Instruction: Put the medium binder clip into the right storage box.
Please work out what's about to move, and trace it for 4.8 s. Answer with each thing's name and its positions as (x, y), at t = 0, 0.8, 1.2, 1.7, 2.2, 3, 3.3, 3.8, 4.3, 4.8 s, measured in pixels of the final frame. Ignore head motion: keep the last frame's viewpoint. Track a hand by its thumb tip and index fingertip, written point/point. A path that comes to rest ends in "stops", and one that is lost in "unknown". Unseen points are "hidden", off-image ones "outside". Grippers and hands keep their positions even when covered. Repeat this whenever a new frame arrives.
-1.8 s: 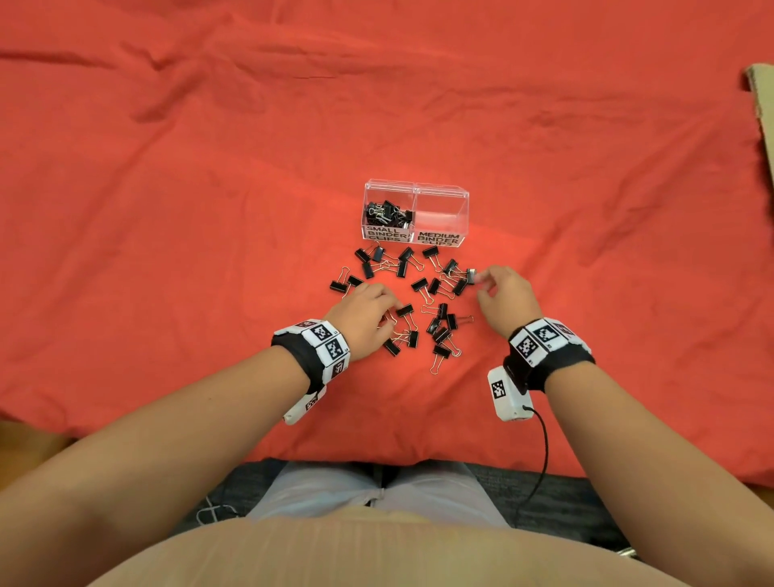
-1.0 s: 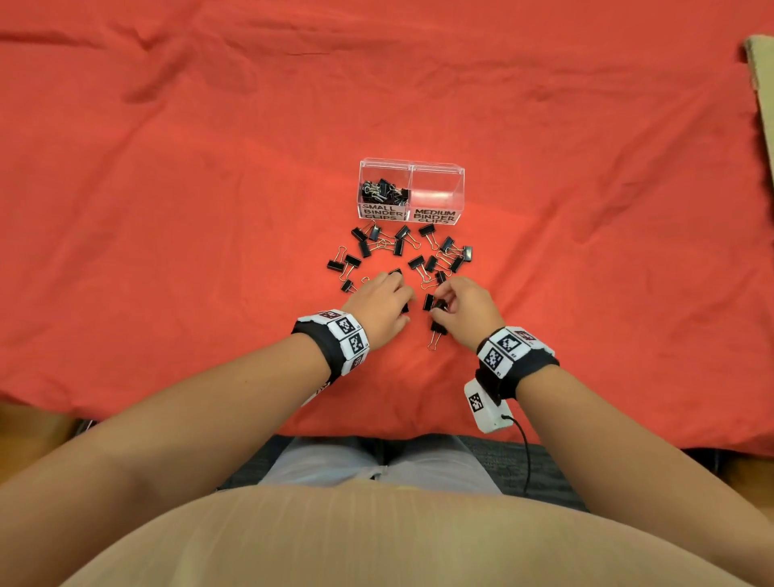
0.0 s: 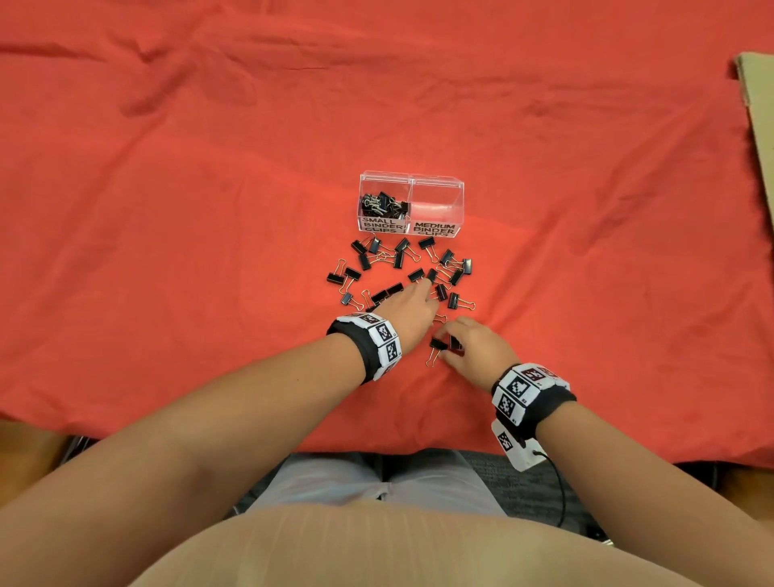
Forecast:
black binder clip: (456, 345) (442, 200) hidden hidden hidden hidden hidden hidden hidden hidden
black binder clip: (414, 297) (393, 268) (432, 198) hidden hidden hidden hidden hidden hidden hidden
black binder clip: (453, 301) (453, 301) (453, 301) (459, 300) (445, 294) (449, 195) hidden hidden hidden hidden
black binder clip: (416, 276) (416, 276) (416, 276) (416, 276) (416, 276) (415, 281) (419, 278) (434, 192) hidden hidden
black binder clip: (432, 276) (432, 276) (432, 276) (432, 276) (432, 276) (432, 276) (432, 276) (432, 276) (440, 278) (424, 296)
left hand: (424, 317)/(425, 307) (410, 274)/(405, 273) (438, 206)/(437, 202) (431, 251)/(432, 245) (396, 303)/(397, 286) (407, 285)/(407, 269) (417, 278)/(418, 272) (432, 195)/(433, 191) (428, 282)/(438, 266) (408, 291)/(420, 281)
right hand: (442, 353)/(436, 339) (432, 212)/(436, 194) (471, 249)/(462, 247) (452, 311)/(452, 297) (439, 301)/(439, 293) (449, 197)/(442, 193) (455, 201)/(453, 190) (463, 270)/(466, 258) (471, 267)/(466, 261) (452, 288)/(453, 285)

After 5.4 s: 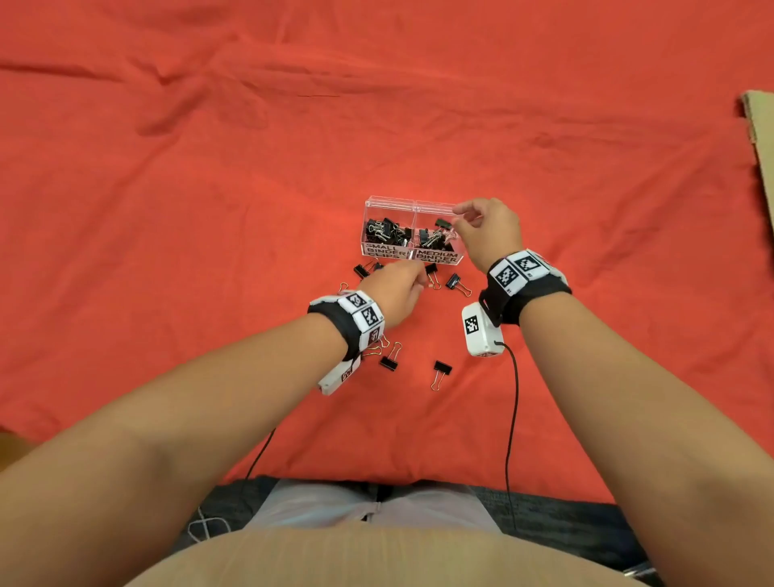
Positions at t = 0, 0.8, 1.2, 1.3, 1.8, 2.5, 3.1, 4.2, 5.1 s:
black binder clip: (452, 282) (454, 294) (457, 343) (458, 347) (448, 359) (461, 229) hidden hidden hidden
black binder clip: (443, 368) (443, 368) (443, 368) (443, 368) (440, 367) (454, 233) hidden hidden hidden
black binder clip: (385, 331) (385, 331) (385, 331) (385, 331) (380, 344) (393, 281) (405, 219) hidden hidden
black binder clip: (431, 270) (431, 270) (431, 270) (431, 270) (431, 270) (431, 270) (437, 281) (445, 236) hidden
black binder clip: (374, 339) (374, 339) (374, 339) (374, 339) (374, 339) (374, 339) (374, 339) (374, 339) (391, 340)
left hand: (420, 285)/(423, 285) (424, 294)/(428, 293) (402, 360)/(395, 342) (400, 361)/(396, 343) (383, 339)/(392, 311) (371, 326)/(378, 314) (415, 224)/(415, 217) (359, 278)/(372, 277) (347, 334)/(344, 325)
right hand: (458, 218)/(454, 216) (445, 299)/(453, 289) (465, 327)/(451, 333) (466, 330)/(448, 339) (447, 374)/(433, 360) (450, 243)/(453, 233) (443, 290)/(436, 274) (443, 241)/(437, 235) (395, 339)/(391, 328)

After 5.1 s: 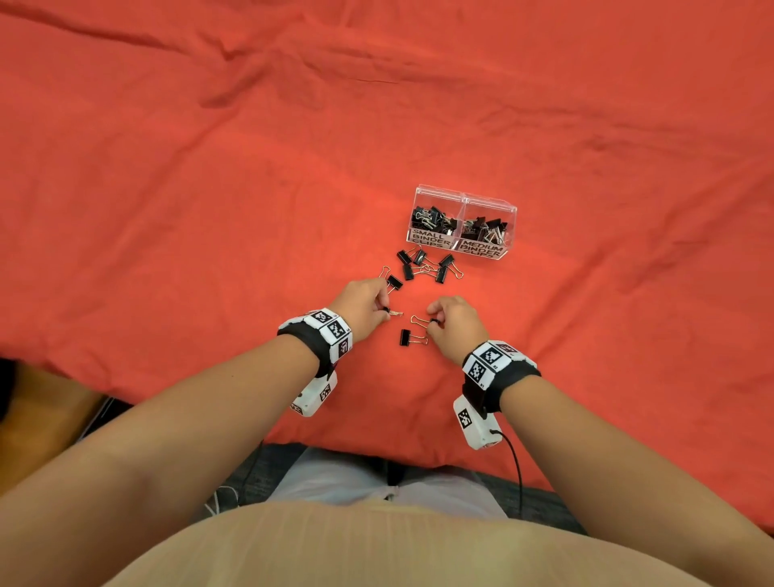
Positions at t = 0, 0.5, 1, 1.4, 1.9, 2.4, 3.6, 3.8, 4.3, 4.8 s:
black binder clip: (388, 312) (431, 206) hidden hidden hidden hidden hidden hidden hidden hidden
black binder clip: (433, 324) (448, 328) (407, 336) (423, 327) (505, 219) hidden hidden hidden hidden hidden
black binder clip: (405, 338) (405, 338) (419, 334) (431, 332) (478, 268) (478, 264) (490, 227) (486, 225) hidden hidden
black binder clip: (394, 283) (394, 283) (394, 282) (400, 291) (409, 293) (420, 284) hidden hidden hidden hidden
black binder clip: (441, 275) (441, 275) (441, 275) (441, 275) (441, 275) (441, 275) (441, 275) (441, 275) (442, 281) (502, 236)
black binder clip: (408, 272) (408, 272) (408, 272) (408, 272) hidden hidden hidden hidden (417, 278) (408, 295)
left hand: (387, 316)/(386, 306) (430, 210)/(432, 203) (395, 282)/(395, 268) (404, 298)/(398, 282) (413, 296)/(411, 286) (419, 289)/(419, 279) (458, 221)/(477, 207) (424, 239)/(437, 238) (419, 286)/(417, 270) (413, 295)/(409, 270)
right hand: (433, 325)/(429, 314) (444, 336)/(444, 321) (403, 342)/(401, 320) (421, 334)/(421, 324) (489, 217)/(489, 218) (482, 278)/(478, 265) (494, 230)/(486, 231) (492, 226)/(486, 225) (438, 288)/(449, 277) (500, 243)/(497, 238)

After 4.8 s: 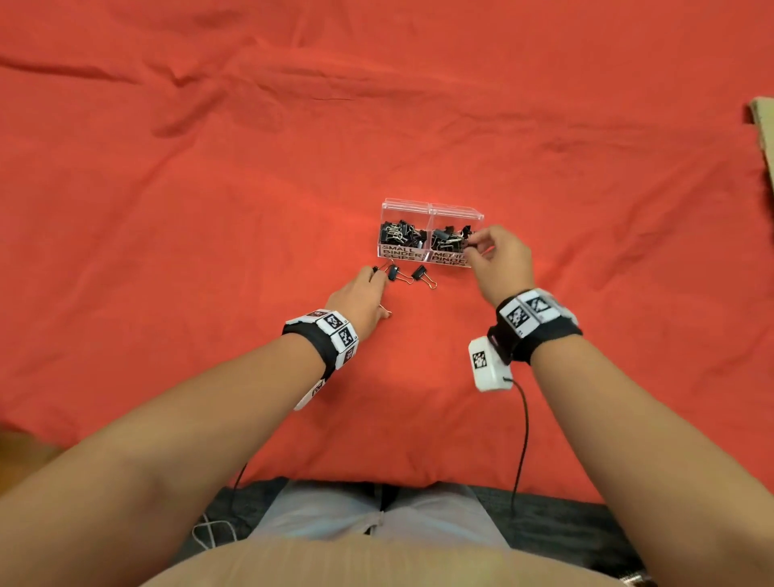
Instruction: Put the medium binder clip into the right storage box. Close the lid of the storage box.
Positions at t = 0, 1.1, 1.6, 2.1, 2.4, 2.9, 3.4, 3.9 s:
black binder clip: (420, 274) hidden (430, 293) (450, 239) (469, 220) hidden hidden hidden
black binder clip: hidden hidden (378, 274) (374, 281) (380, 272) (429, 215) hidden hidden
black binder clip: (393, 272) (393, 272) (393, 272) (393, 272) (393, 272) (404, 291) (499, 220) hidden
left hand: (389, 312)/(382, 286) (443, 229)/(438, 229) (372, 288)/(371, 275) (373, 287)/(371, 273) (376, 281)/(384, 268) (424, 219)/(435, 211) (434, 221)/(445, 217) (403, 195)/(410, 184)
right hand: (469, 253)/(465, 247) (435, 297)/(420, 275) (433, 296)/(434, 288) (449, 243)/(439, 234) (478, 224)/(467, 211) (403, 307)/(392, 287) (485, 237)/(488, 226) (470, 225)/(473, 221)

